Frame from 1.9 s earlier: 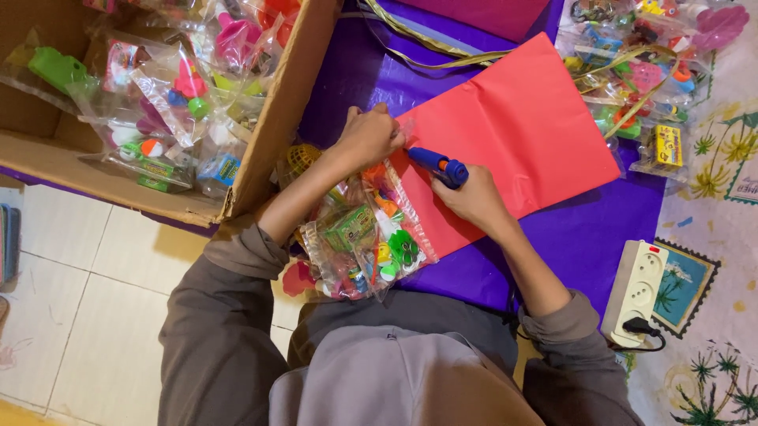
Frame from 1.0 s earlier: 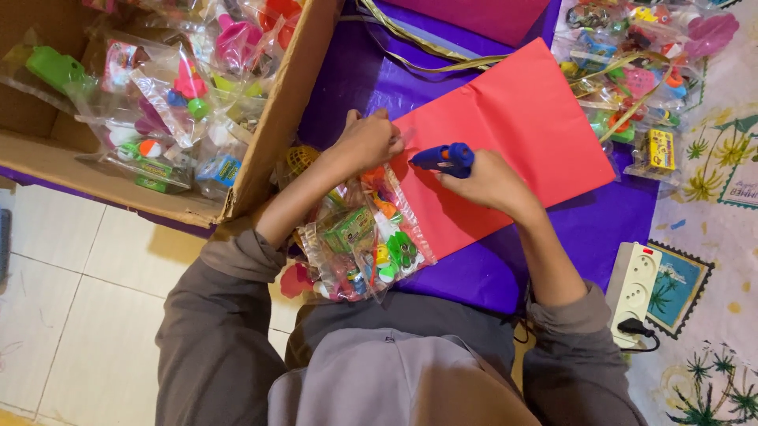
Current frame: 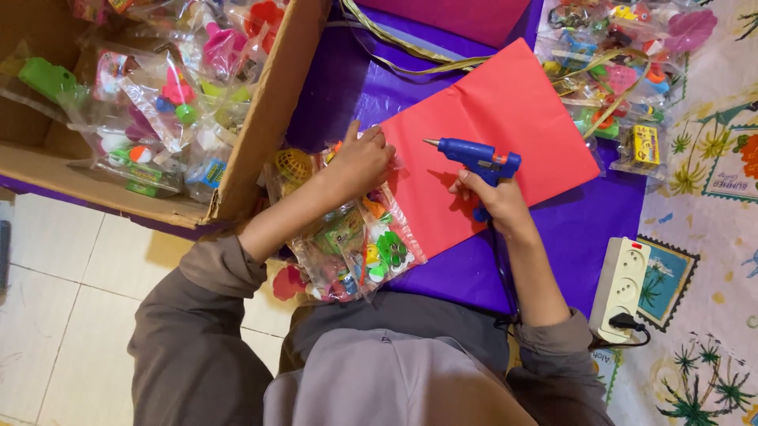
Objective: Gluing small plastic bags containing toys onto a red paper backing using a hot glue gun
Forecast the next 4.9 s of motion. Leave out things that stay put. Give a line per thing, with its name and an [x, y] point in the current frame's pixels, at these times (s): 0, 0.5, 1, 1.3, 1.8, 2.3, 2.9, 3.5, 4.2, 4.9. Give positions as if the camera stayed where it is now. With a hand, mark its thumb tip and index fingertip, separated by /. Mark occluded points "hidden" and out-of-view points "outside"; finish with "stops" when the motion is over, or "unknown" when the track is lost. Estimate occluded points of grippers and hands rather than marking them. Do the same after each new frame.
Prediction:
blue hot glue gun: [480, 160] [483, 161] [480, 166] [480, 165] [458, 182] [430, 172] [425, 169] [422, 167] [424, 169] [421, 159]
left hand: [387, 169]/[388, 152] [383, 165]/[386, 156] [387, 165]/[387, 157] [388, 162]/[389, 154] [388, 153]/[381, 151] [386, 145]/[384, 150] stops
right hand: [458, 171]/[459, 180] [466, 169]/[461, 182] [461, 176]/[457, 188] [458, 176]/[455, 188] [444, 196]/[440, 198] [424, 190]/[431, 186] [419, 185]/[427, 181] [419, 182]/[441, 195] [422, 186]/[445, 198] [417, 179]/[441, 188]

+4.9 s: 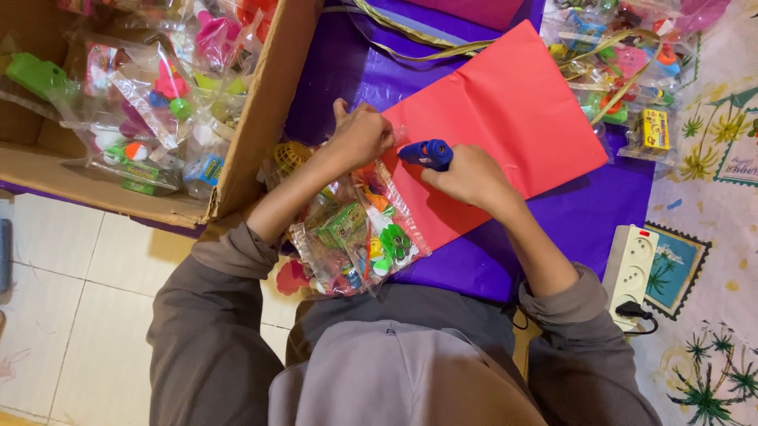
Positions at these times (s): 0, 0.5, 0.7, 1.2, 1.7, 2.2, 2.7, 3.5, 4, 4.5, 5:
blue hot glue gun: [428, 155] [468, 166] [472, 158] [466, 162] [461, 169] [448, 180] [434, 172] [432, 168] [432, 170] [432, 166] [450, 171]
clear bag with orange toy: [359, 169] [347, 155] [346, 153] [344, 153] [345, 153] [345, 152] [346, 155] [345, 154] [345, 154] stops
left hand: [390, 140]/[386, 144] [388, 157]/[387, 146] [386, 163]/[387, 149] [387, 170]/[388, 145] [396, 155]/[389, 149] [392, 152]/[389, 145] [392, 148]/[388, 149] [394, 150]/[389, 147] [395, 150]/[388, 147] [393, 155]/[388, 152] [389, 161]/[388, 149]
right hand: [424, 176]/[449, 185] [454, 187]/[461, 186] [458, 171]/[453, 166] [450, 175]/[451, 169] [442, 178]/[453, 181] [434, 192]/[449, 193] [419, 186]/[442, 182] [418, 181]/[441, 182] [421, 183]/[443, 182] [421, 182]/[443, 182] [436, 187]/[457, 190]

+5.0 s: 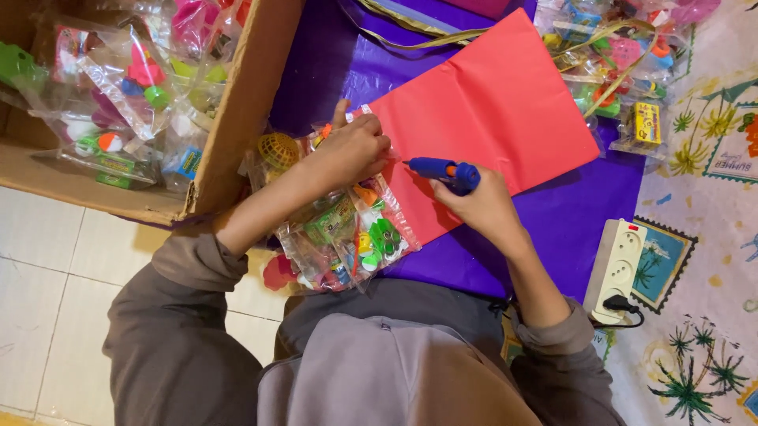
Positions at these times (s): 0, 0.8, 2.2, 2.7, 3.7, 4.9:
blue hot glue gun: [444, 173] [459, 169] [433, 180] [434, 180] [441, 171] [450, 195]
left hand: [382, 161]/[381, 148] [384, 160]/[387, 152] [391, 158]/[390, 156] [391, 159]/[389, 156] [389, 163]/[387, 160] [381, 182]/[387, 167]
right hand: [430, 189]/[452, 192] [444, 175]/[447, 187] [421, 193]/[444, 194] [421, 194]/[443, 196] [432, 188]/[450, 187] [466, 229]/[465, 196]

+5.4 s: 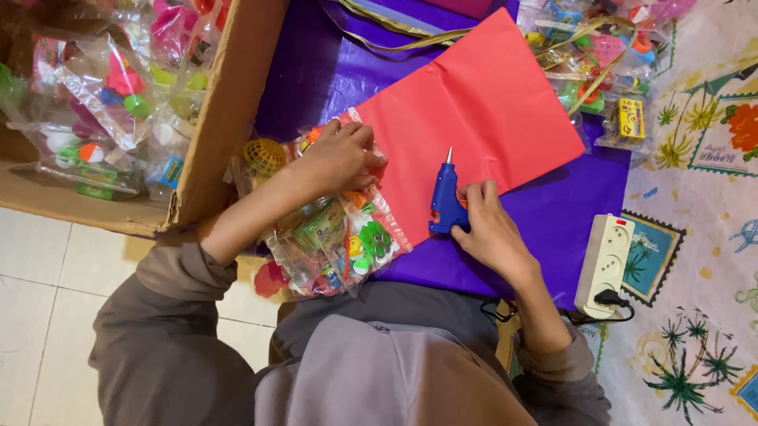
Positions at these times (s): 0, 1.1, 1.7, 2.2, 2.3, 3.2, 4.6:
blue hot glue gun: [447, 199] hidden [473, 197] stops
clear bag with orange toy: [327, 149] [340, 159] [341, 155] [340, 156] [341, 158] [343, 160] [353, 160]
left hand: [371, 180]/[378, 166] [359, 131]/[352, 128] [363, 136]/[350, 113] [362, 139]/[350, 117] [362, 142]/[350, 117] [364, 142]/[353, 120] [373, 139]/[361, 122]
right hand: [459, 230]/[463, 197] [428, 207]/[413, 177] [393, 168]/[383, 141] [395, 175]/[389, 152] [400, 171]/[389, 153] [408, 176]/[385, 149] [405, 176]/[389, 153]

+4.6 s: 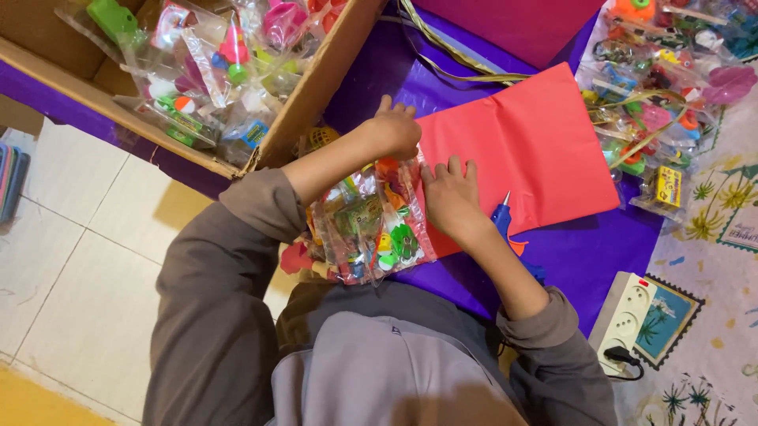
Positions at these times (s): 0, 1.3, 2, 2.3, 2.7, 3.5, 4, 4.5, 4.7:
left hand: [414, 152]/[406, 135] [418, 145]/[407, 134] [397, 125]/[380, 124] [405, 133]/[394, 131] [407, 163]/[399, 147] [243, 96]/[238, 83] [194, 97]/[195, 107] [181, 83]/[188, 99] [178, 81]/[186, 96]
right hand: [436, 192]/[426, 168] [430, 186]/[422, 158] [418, 185]/[418, 163] [422, 185]/[419, 162] [420, 188]/[418, 169] [357, 144]/[344, 132] [242, 83]/[240, 72] [208, 42]/[171, 40] [229, 3]/outside

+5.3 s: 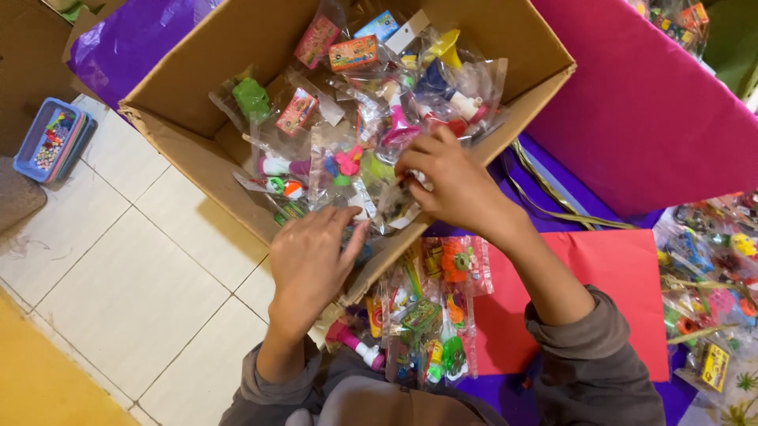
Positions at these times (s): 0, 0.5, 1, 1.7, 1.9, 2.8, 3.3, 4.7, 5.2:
blue hot glue gun: [561, 390] [561, 390] [561, 390] [561, 390] [561, 390] [544, 416] [550, 409] [532, 357] [527, 352]
clear toy bag with white header card: [405, 195] [483, 306] [498, 328] [516, 385] [508, 399] [523, 393] [495, 374] [446, 358] [447, 357]
left hand: [363, 223]/[355, 217] [400, 264]/[391, 214] [472, 310]/[460, 260] [496, 359]/[489, 326] [517, 384]/[522, 354] [524, 351]/[525, 325] [500, 335]/[499, 313] [474, 343]/[488, 315] [475, 342]/[484, 320]
right hand: [412, 186]/[407, 179] [493, 274]/[483, 264] [540, 304]/[509, 283] [529, 360]/[520, 355] [520, 382]/[513, 374] outside outside [529, 378]/[542, 378] [521, 378]/[538, 374]

